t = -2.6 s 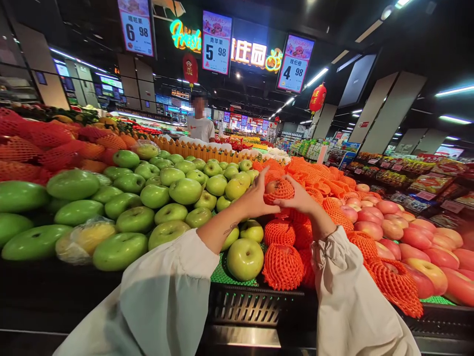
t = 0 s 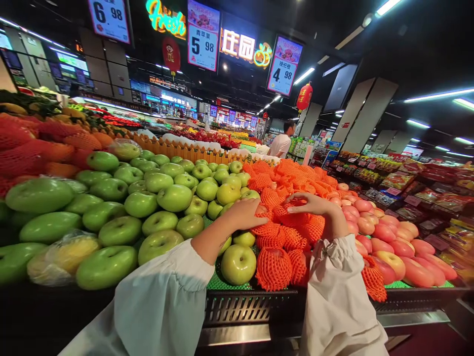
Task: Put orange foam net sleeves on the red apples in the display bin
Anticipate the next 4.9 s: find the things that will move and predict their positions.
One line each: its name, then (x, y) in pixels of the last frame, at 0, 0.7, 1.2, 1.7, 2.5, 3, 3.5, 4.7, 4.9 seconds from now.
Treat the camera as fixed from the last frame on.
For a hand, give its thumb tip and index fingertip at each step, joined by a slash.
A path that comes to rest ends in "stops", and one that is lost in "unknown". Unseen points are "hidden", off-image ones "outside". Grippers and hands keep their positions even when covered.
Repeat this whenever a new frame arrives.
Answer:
red apple: hidden hidden hidden hidden hidden hidden (279, 149) (248, 180) (250, 181)
left hand: (268, 220)/(260, 208) (270, 221)/(261, 207) (269, 220)/(261, 207) (270, 221)/(261, 208) (271, 222)/(261, 207) (272, 222)/(262, 206) (272, 216)/(263, 205) (258, 177)/(251, 175) (257, 175)/(256, 180)
right hand: (287, 211)/(285, 206) (286, 165)/(288, 159) unknown

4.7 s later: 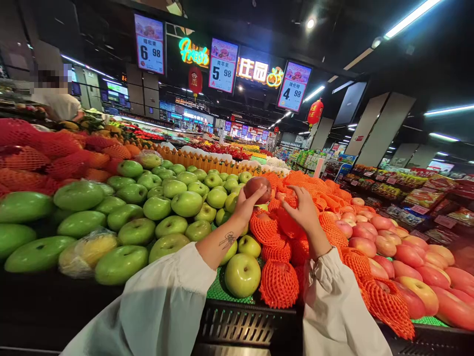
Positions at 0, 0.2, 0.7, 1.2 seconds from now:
red apple: (256, 190) (258, 190) (265, 195) (261, 193)
orange foam net sleeve: (290, 217) (290, 216) (290, 196) (290, 189)
left hand: (266, 187)/(259, 185) (265, 185)/(264, 190) (263, 188)/(268, 188) (255, 184)/(261, 183)
right hand: (283, 201)/(286, 188) (287, 202)/(285, 195) (289, 200)/(289, 187) (290, 197)/(293, 195)

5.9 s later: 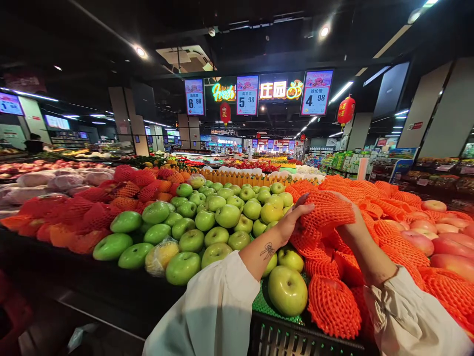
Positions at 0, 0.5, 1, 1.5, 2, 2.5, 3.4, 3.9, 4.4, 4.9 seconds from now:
red apple: (311, 215) (311, 216) (318, 209) (308, 209) (319, 205) (313, 208) (323, 201) (314, 209) (304, 201) (303, 201)
orange foam net sleeve: (326, 212) (324, 216) (326, 208) (312, 208) (321, 203) (316, 207) (323, 200) (315, 209) (306, 202) (303, 201)
left hand: (316, 207)/(319, 204) (316, 206)/(315, 197) (318, 205)/(305, 198) (294, 190)/(288, 190) (313, 198)/(302, 200) (302, 191)/(300, 200) (319, 211)/(310, 203) (320, 231)/(312, 193) (315, 204)/(299, 193) (303, 197)/(303, 195)

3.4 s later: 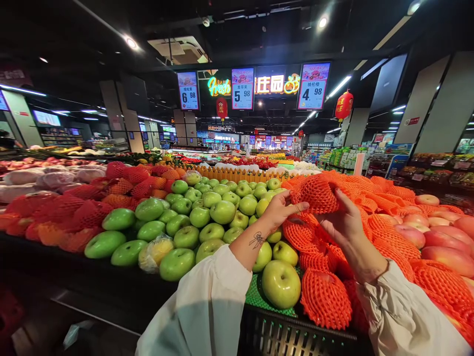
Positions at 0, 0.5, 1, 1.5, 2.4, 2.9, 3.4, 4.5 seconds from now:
red apple: (317, 196) (308, 204) (298, 196) (297, 196) (300, 197) (297, 195) (302, 199) (303, 201)
orange foam net sleeve: (318, 195) (310, 204) (301, 197) (298, 196) (300, 197) (298, 194) (302, 198) (304, 200)
left hand: (313, 206)/(305, 197) (314, 225)/(307, 188) (309, 199)/(294, 188) (298, 192)/(298, 190) (306, 196)/(297, 189) (304, 201)/(291, 185) (315, 210)/(299, 190) (320, 215)/(298, 189)
right hand: (333, 189)/(328, 187) (312, 200)/(319, 189) (315, 196)/(317, 195) (313, 197)/(315, 198) (315, 196)/(318, 193) (305, 206)/(309, 191) (316, 198)/(315, 194) (296, 220)/(302, 189)

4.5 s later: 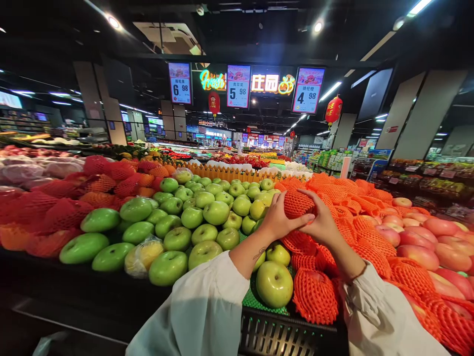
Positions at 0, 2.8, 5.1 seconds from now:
red apple: (297, 204) (293, 233) (294, 228)
orange foam net sleeve: (298, 203) (295, 234) (295, 228)
left hand: (313, 217)/(292, 191) (301, 231)/(294, 220) (301, 231)/(295, 220)
right hand: (290, 222)/(296, 192) (312, 201)/(317, 195) unknown

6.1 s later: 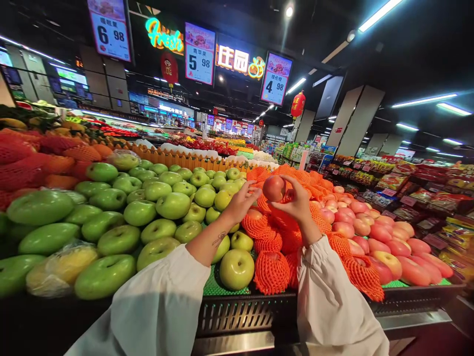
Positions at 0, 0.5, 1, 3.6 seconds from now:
red apple: (274, 189) (251, 186) (251, 188) (254, 189)
orange foam net sleeve: hidden (276, 208) (282, 179) (277, 205)
left hand: (262, 191)/(260, 184) (255, 183)/(252, 181) (242, 177)/(250, 178) (263, 191)/(261, 193)
right hand: (269, 199)/(278, 175) (274, 199)/(274, 178) (290, 183)/(297, 183) (274, 194)/(277, 193)

